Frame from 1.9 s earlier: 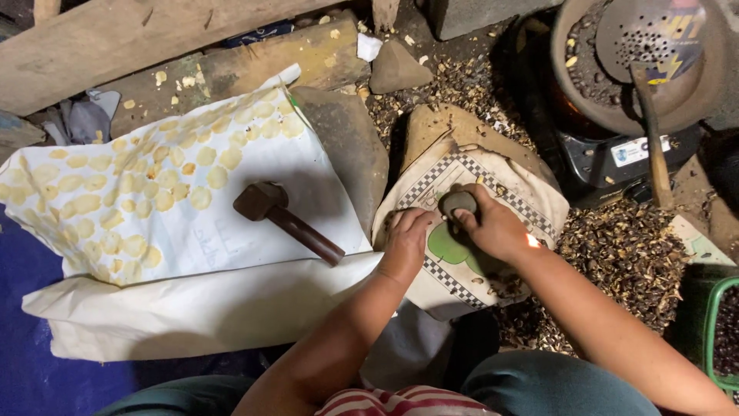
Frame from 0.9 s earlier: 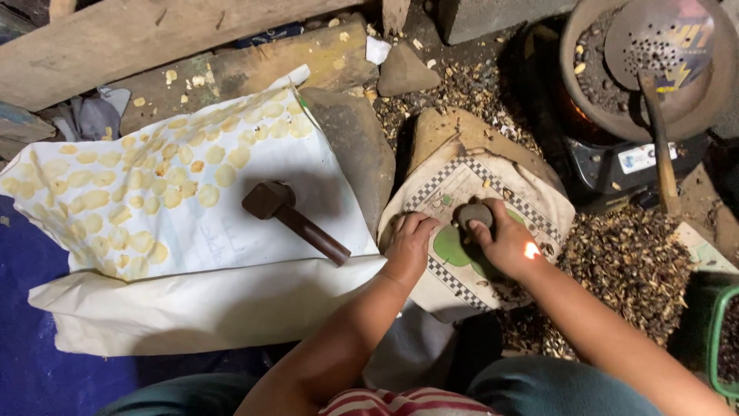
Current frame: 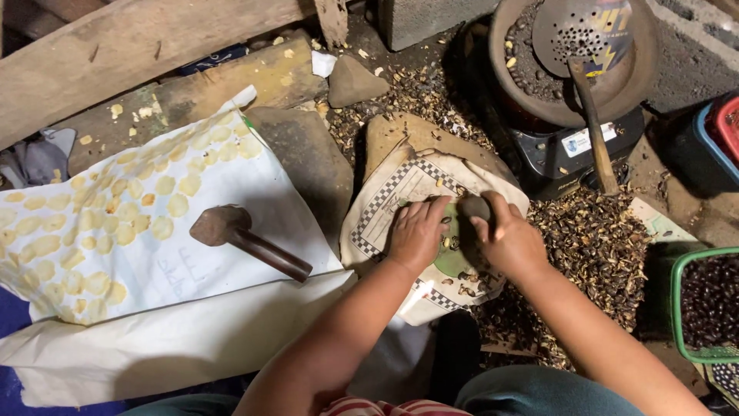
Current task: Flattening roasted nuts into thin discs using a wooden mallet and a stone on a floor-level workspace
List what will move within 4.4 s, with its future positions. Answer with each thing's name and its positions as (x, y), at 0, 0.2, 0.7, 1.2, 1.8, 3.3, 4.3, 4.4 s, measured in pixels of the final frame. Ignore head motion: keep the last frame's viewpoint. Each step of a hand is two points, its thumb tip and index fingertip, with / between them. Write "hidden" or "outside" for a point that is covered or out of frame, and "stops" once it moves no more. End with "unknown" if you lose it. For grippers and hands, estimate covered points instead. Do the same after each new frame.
round grey stone: (475, 210) (444, 218) (455, 223) (480, 232) stops
plain off-white cover sheet: (167, 341) (167, 341) (167, 341) (195, 331) (199, 303) (173, 339) stops
handful of pale shelled nuts: hidden hidden (425, 241) (425, 241) (425, 241) (416, 218) (393, 241) (375, 240)
left hand: (443, 224)/(447, 196) (427, 228)/(417, 200) (437, 246)/(409, 203) (410, 380)/(410, 376) (358, 336)/(356, 327) (429, 226)/(416, 201) (397, 214)/(407, 218) (395, 205)/(405, 210)
right hand: (472, 221)/(484, 193) (451, 232)/(452, 204) (459, 237)/(463, 211) (424, 250)/(409, 231) (472, 243)/(484, 231) (449, 211)/(443, 210) (425, 229)/(413, 213) (446, 212)/(435, 188)

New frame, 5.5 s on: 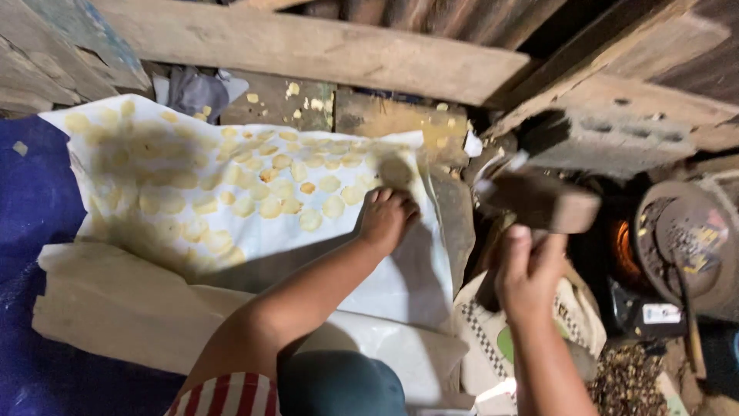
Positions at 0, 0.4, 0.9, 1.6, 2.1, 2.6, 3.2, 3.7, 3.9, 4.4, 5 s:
brown mallet: (531, 220) (449, 211) (487, 187) (417, 203) (394, 214) (388, 206) (402, 224) (386, 201) (379, 235) (370, 230) (346, 229)
left hand: (417, 214)/(413, 211) (384, 217)/(383, 211) (390, 205)/(390, 198) (367, 207)/(372, 198) (355, 233)/(346, 210) (331, 246)/(327, 234) (345, 222)/(338, 222) (336, 230)/(332, 216) (332, 236)/(325, 214) (310, 250)/(303, 243) (312, 251)/(310, 230)
right hand: (508, 222)/(515, 228) (434, 224)/(453, 226) (463, 199)/(477, 206) (407, 208)/(426, 215) (387, 220)/(406, 220) (385, 217)/(405, 216) (391, 211)/(369, 217) (387, 213)/(401, 222) (370, 246)/(377, 261) (363, 246)/(386, 249) (350, 237)/(371, 241)

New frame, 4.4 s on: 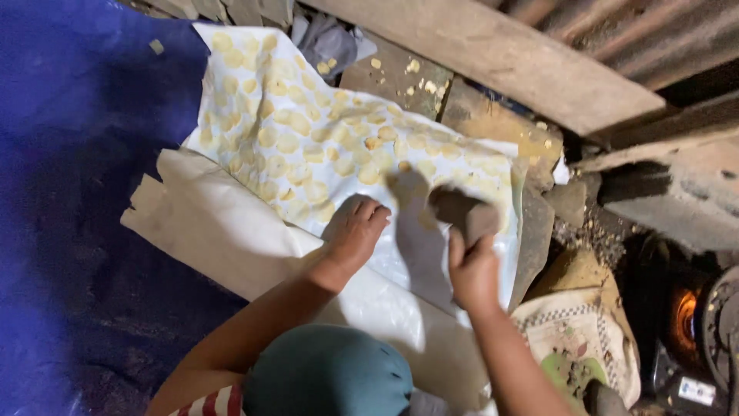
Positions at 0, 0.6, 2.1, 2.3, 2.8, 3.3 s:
brown mallet: (468, 223) (454, 214) (398, 212) (421, 205) (384, 221) (469, 276)
plain off-white cover sheet: (275, 257) (275, 257) (275, 257) (275, 257) (275, 257) (185, 306)
left hand: (390, 223)/(388, 213) (391, 224)/(398, 204) (346, 225)/(340, 213) (344, 223)/(336, 218) (353, 238)/(334, 237) (301, 279)/(297, 282)
right hand: (447, 237)/(466, 247) (445, 224)/(459, 235) (391, 233)/(412, 229) (402, 230)/(429, 234) (381, 235)/(402, 231) (463, 289)/(485, 278)

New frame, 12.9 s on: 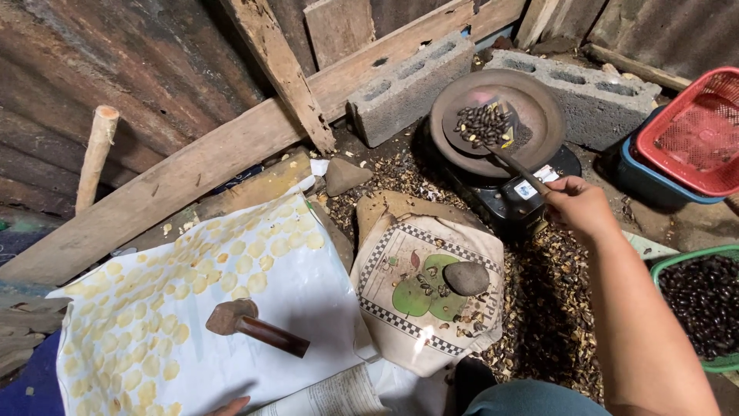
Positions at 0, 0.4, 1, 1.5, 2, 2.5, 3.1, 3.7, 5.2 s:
round grey stone: (466, 277) (466, 277) (466, 277) (466, 277) (466, 277) (446, 247) (434, 239) (435, 240) (425, 249)
perforated skimmer with wooden handle: (499, 150) (501, 145) (471, 138) stops
handful of dark roasted nuts: hidden hidden (474, 120) (409, 230) hidden hidden hidden hidden hidden
right hand: (550, 195)/(548, 194) (533, 143)/(535, 135) (473, 126)/(483, 123) (427, 216)/(420, 214) (484, 280)/(476, 260) (457, 260)/(459, 232) (448, 253)/(450, 227) (444, 248)/(450, 226) (439, 267)/(435, 241)

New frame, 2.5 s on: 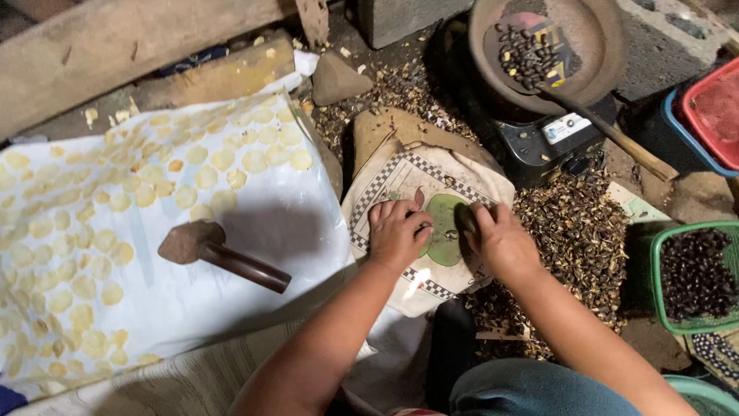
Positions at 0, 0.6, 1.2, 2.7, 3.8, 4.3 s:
round grey stone: (469, 220) (456, 208) (459, 210) (447, 219) (421, 211) (433, 198)
left hand: (427, 231)/(428, 221) (435, 232)/(435, 215) (423, 225)/(426, 209) (427, 220)/(423, 212) (412, 227)/(405, 206) (410, 223)/(411, 211)
right hand: (469, 234)/(477, 202) (461, 224)/(468, 195) (459, 219)/(469, 195) (451, 239)/(451, 209) (432, 229)/(426, 202) (436, 207)/(438, 188)

